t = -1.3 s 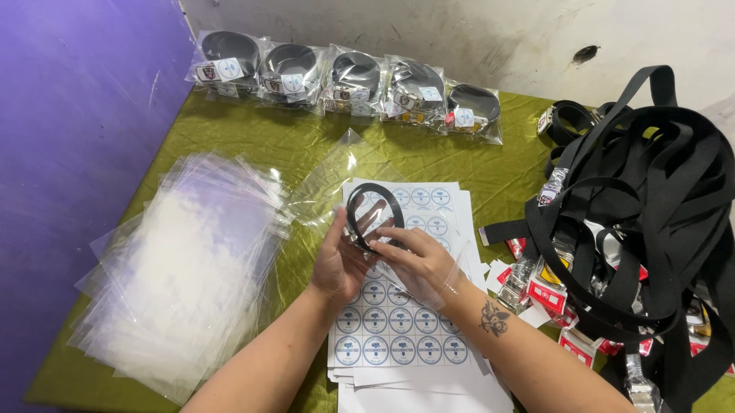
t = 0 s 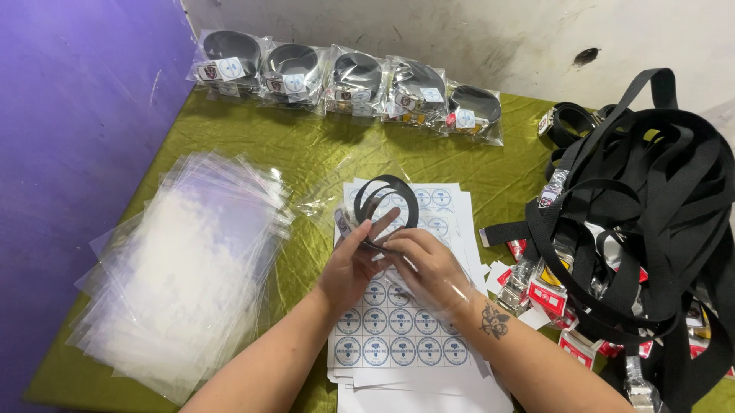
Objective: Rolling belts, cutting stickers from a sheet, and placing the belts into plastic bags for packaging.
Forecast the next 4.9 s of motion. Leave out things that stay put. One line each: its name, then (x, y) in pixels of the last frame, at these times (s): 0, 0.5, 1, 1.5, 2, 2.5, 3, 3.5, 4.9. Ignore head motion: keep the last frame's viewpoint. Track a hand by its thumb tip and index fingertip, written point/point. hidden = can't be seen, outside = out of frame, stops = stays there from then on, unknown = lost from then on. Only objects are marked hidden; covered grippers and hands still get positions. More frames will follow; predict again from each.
coiled black belt: (385, 213) (387, 214) (384, 211) (381, 211) (369, 198) (366, 192) stops
clear plastic bag: (382, 229) (398, 236) (397, 234) (398, 236) (396, 211) (394, 197) stops
black-handled scissors: hidden hidden hidden hidden (439, 290) (439, 290) (436, 291) (455, 243) (453, 235)
sheet of round blue stickers: (399, 287) (399, 287) (399, 287) (399, 287) (399, 287) (399, 287) (399, 287) (399, 287) (411, 277)
left hand: (366, 216)/(396, 209) (405, 245)/(408, 218) (363, 217)/(364, 201) (355, 209)/(322, 187) (348, 232)/(358, 204) (392, 255)/(401, 239) (397, 293)/(396, 274) (349, 257)/(337, 231) (366, 237)/(340, 203)
right hand: (389, 253)/(383, 243) (392, 253)/(386, 236) (387, 250)/(382, 242) (391, 244)/(388, 237) (418, 225)/(406, 202) (487, 181)/(482, 175) (456, 299)/(449, 281) (465, 258)/(468, 240) (461, 249)/(462, 233)

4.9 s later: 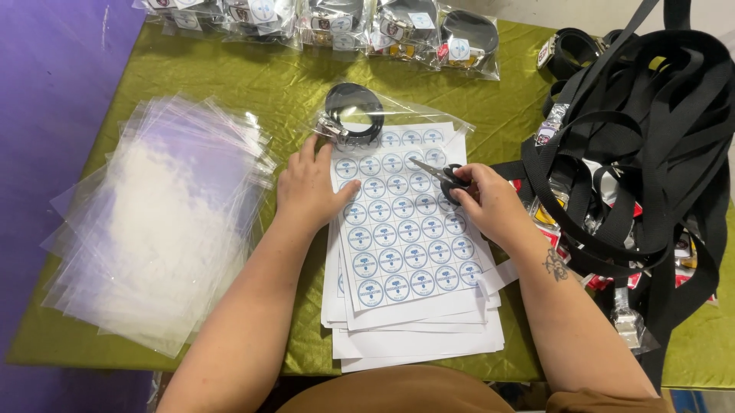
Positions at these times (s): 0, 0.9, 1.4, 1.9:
black-handled scissors: (448, 178) (496, 146) (514, 154) (501, 168)
sheet of round blue stickers: (405, 220) (407, 257) (402, 85) (382, 173)
left hand: (357, 183)/(327, 147) (351, 257)/(365, 258) (338, 168)/(332, 150) (413, 192)/(409, 190)
right hand: (456, 192)/(458, 175) (492, 161)/(501, 143) (489, 162)/(488, 156) (471, 169)/(484, 162)

